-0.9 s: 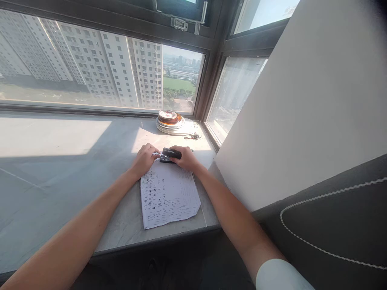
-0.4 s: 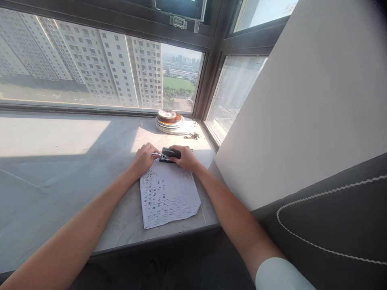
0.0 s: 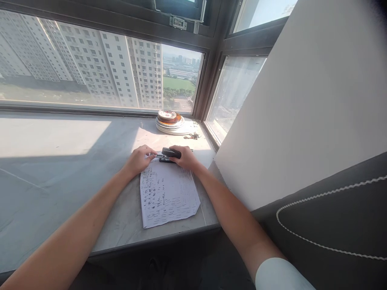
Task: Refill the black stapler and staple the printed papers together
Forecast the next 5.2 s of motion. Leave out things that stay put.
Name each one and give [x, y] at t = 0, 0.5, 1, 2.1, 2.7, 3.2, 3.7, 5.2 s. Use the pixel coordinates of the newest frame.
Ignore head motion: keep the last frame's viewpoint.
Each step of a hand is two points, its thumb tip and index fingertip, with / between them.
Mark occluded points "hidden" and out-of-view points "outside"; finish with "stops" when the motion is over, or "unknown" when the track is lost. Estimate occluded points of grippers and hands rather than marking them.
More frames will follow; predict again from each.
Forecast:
black stapler: [170, 155] [175, 161] [170, 154] [178, 156] [174, 159] [174, 158] [176, 159] [166, 176]
white papers with writing: [169, 191] [171, 191] [171, 191] [155, 177] [156, 176] [156, 176] [157, 177] [167, 202]
left hand: [156, 155]/[158, 155] [162, 168]/[162, 156] [156, 150]/[156, 150] [137, 146]/[136, 146] [137, 146]/[137, 147] [136, 146]/[136, 147] [136, 147]/[136, 147] [150, 155]/[149, 157]
right hand: [170, 158]/[167, 151] [174, 166]/[169, 157] [167, 157]/[167, 149] [176, 158]/[175, 157] [170, 152]/[176, 164] [169, 154]/[174, 165] [170, 155]/[175, 165] [162, 175]/[165, 173]

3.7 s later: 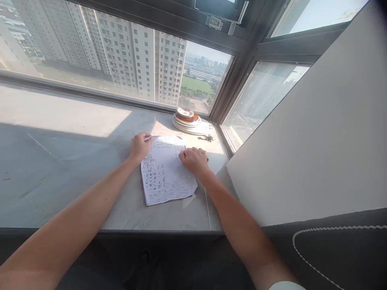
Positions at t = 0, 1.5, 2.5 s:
black stapler: [189, 156] [177, 171] [159, 162]
white papers with writing: [168, 170] [174, 197] [174, 197]
left hand: [152, 138]/[152, 138] [164, 148]/[162, 149] unknown
right hand: [183, 151]/[186, 162] [173, 170]/[177, 168] [154, 148]/[156, 142]

